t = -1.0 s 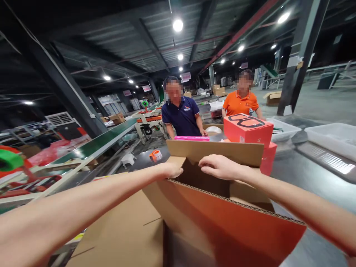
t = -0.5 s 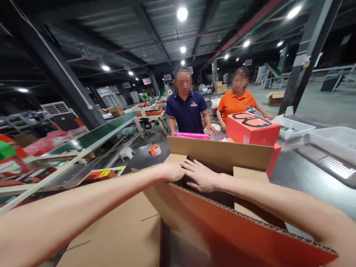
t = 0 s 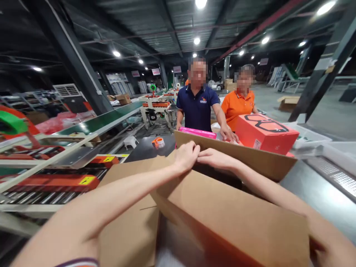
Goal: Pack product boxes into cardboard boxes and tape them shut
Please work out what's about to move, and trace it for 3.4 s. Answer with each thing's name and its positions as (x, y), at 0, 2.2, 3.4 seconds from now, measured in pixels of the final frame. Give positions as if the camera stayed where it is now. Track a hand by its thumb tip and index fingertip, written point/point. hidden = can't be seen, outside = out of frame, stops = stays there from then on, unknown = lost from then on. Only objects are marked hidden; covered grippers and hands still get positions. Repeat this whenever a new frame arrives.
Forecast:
brown cardboard box: (228, 208) (216, 209) (198, 195)
left hand: (197, 149)/(196, 156) (214, 168)/(216, 154) (184, 162)/(182, 154)
right hand: (200, 154)/(196, 154) (215, 178)/(214, 164) (251, 193)/(247, 164)

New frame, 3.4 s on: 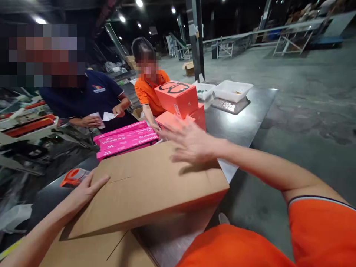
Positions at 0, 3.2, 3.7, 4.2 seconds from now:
brown cardboard box: (147, 189) (146, 166) (172, 155) (166, 163)
orange tape dispenser: (75, 178) (69, 189) (51, 139) (159, 127)
left hand: (113, 175)/(108, 168) (62, 193)/(66, 193) outside/(20, 165) (138, 126)/(144, 128)

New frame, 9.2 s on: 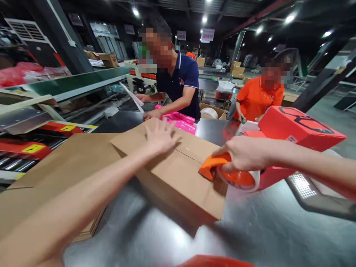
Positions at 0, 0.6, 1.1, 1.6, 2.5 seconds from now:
brown cardboard box: (172, 171) (174, 165) (179, 161) (187, 168) (178, 175)
orange tape dispenser: (231, 171) (225, 201) (240, 204) (257, 207) (257, 207)
left hand: (178, 134)/(171, 122) (197, 146)/(191, 134) (207, 171)/(208, 150) (218, 171)/(212, 150) (218, 144)/(212, 135)
right hand: (222, 168)/(217, 163) (242, 219)/(232, 202) unknown

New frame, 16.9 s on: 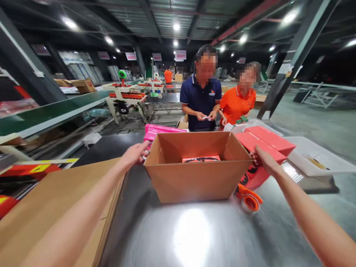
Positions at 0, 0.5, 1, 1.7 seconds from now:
brown cardboard box: (196, 169) (186, 184) (203, 187) (203, 186)
right hand: (251, 149)/(250, 160) (235, 187)/(253, 195) (209, 179)/(215, 185) (233, 136)/(228, 134)

